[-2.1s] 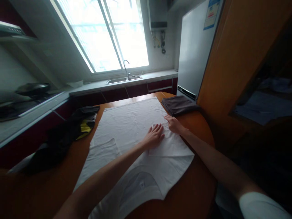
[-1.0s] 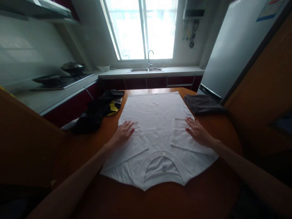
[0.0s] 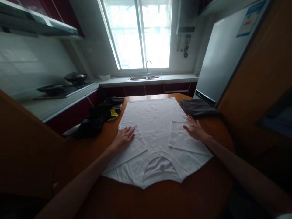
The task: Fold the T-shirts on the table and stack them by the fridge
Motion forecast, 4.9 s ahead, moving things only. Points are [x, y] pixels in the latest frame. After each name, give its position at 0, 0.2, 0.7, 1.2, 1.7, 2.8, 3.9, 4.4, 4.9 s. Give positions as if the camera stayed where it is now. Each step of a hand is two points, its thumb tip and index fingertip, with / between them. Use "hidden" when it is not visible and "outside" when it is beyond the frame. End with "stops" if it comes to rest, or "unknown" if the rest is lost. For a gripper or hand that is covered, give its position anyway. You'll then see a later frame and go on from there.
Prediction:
left hand: [134, 134]/[135, 128] [134, 134]/[135, 128] [139, 138]/[139, 130] [141, 141]/[141, 131] [143, 141]/[143, 132] [143, 141]/[143, 132] [142, 142]/[143, 133] [143, 159]/[147, 145] [138, 197]/[145, 179]
right hand: [183, 125]/[184, 118] [175, 129]/[175, 120] [171, 137]/[170, 129] [171, 139]/[169, 132] [171, 139]/[169, 132] [171, 139]/[169, 132] [171, 139]/[168, 132] [175, 150]/[170, 139] [186, 179]/[176, 162]

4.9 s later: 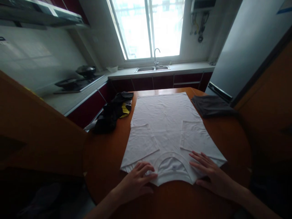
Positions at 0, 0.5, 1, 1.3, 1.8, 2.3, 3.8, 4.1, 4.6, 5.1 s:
white T-shirt: [166, 129] [166, 129] [166, 129] [166, 129] [166, 130] [167, 145] [166, 128] stops
left hand: [153, 192]/[159, 178] [149, 181]/[160, 177] [125, 167]/[137, 159] [122, 168]/[129, 165] [121, 172]/[127, 170] [113, 190]/[116, 193] [132, 125]/[130, 125] [133, 122]/[131, 123] [143, 119]/[143, 120] [150, 117]/[150, 118]
right hand: [197, 180]/[188, 164] [198, 180]/[191, 171] [212, 171]/[201, 168] [218, 164]/[209, 161] [224, 169]/[211, 165] [235, 188]/[224, 184] [200, 121]/[201, 121] [200, 118]/[201, 119] [188, 116]/[188, 117] [178, 115]/[178, 116]

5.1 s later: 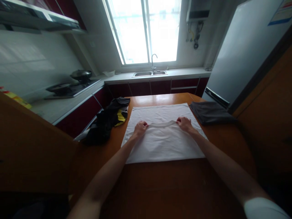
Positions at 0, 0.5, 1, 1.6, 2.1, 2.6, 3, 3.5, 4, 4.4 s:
left hand: [148, 125]/[148, 126] [160, 137]/[158, 129] [128, 131]/[128, 129] [127, 134]/[126, 134] [138, 137]/[139, 131] [142, 140]/[142, 133] [154, 149]/[153, 137] unknown
right hand: [177, 122]/[177, 123] [168, 133]/[169, 127] [197, 126]/[196, 125] [200, 129]/[200, 129] [191, 128]/[190, 124] [190, 136]/[193, 129] [180, 142]/[180, 133] [180, 144]/[180, 134] [193, 145]/[193, 135] [206, 157]/[202, 145]

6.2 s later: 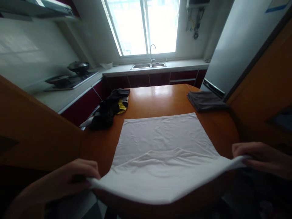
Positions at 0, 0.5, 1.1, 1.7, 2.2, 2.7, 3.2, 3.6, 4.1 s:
white T-shirt: [164, 159] [162, 133] [161, 131] stops
left hand: [90, 179]/[98, 181] [128, 126]/[127, 125] [129, 120]/[129, 120] [128, 118]/[128, 117] [160, 128]/[158, 120] [145, 124]/[143, 117] [163, 137]/[164, 128] [154, 139]/[152, 129] [139, 133]/[136, 124]
right hand: [241, 160]/[242, 168] [194, 117]/[194, 117] [191, 114]/[192, 114] [192, 113]/[192, 112] [163, 128]/[164, 120] [181, 120]/[183, 114] [166, 137]/[164, 127] [172, 139]/[172, 129] [185, 128]/[186, 120]

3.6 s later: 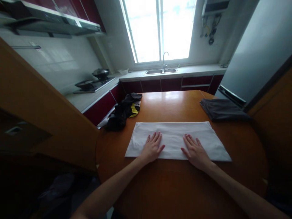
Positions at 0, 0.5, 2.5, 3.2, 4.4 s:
white T-shirt: [175, 141] [175, 141] [173, 141] [187, 141] [202, 138]
left hand: [164, 146]/[162, 135] [149, 138]/[147, 129] [141, 131]/[139, 128] [163, 123]/[161, 121] [190, 138]/[193, 129]
right hand: [183, 148]/[183, 137] [197, 138]/[199, 128] [179, 129]/[180, 123] [157, 130]/[156, 130] [216, 135]/[209, 126]

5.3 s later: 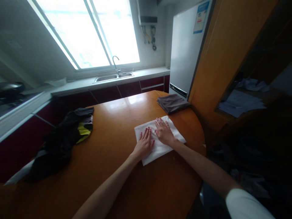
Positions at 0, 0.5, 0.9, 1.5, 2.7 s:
left hand: [154, 141]/[153, 129] [154, 142]/[152, 131] [154, 142]/[152, 132] [160, 149]/[156, 133] [162, 147]/[162, 139]
right hand: [157, 130]/[156, 121] [166, 119]/[168, 113] [155, 122]/[157, 117] unknown

